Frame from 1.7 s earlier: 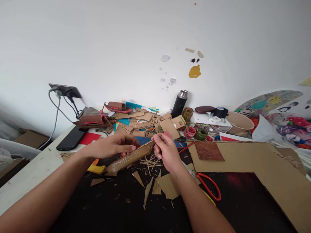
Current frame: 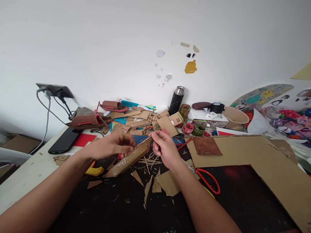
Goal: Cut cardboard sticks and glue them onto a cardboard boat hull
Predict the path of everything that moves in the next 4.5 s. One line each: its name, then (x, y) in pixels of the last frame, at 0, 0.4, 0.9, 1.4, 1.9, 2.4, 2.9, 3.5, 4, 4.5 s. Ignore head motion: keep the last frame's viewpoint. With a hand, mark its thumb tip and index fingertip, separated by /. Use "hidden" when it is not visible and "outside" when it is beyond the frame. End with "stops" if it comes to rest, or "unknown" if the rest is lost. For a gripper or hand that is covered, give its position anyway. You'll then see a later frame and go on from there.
cardboard boat hull: (128, 160) (128, 160) (125, 160) (124, 159) (124, 162) (113, 140) (110, 142) (110, 144) stops
thin cardboard stick: (143, 142) (143, 142) (144, 139) (142, 139) (144, 140) hidden hidden (151, 169) (152, 167) (152, 170)
left hand: (137, 150)/(132, 152) (136, 151)/(132, 152) (134, 150)/(130, 151) (133, 149)/(130, 150) (133, 151)/(130, 152) (113, 130)/(113, 129) (113, 132)/(113, 131) (114, 134)/(114, 132) (114, 134)/(113, 133) (116, 135)/(116, 133)
right hand: (151, 132)/(150, 137) (151, 132)/(150, 137) (154, 129)/(149, 135) (152, 131)/(150, 133) (152, 131)/(154, 136) (154, 131)/(156, 137) (146, 154)/(150, 160) (158, 163)/(156, 166) (158, 161)/(160, 167) (158, 162)/(157, 162)

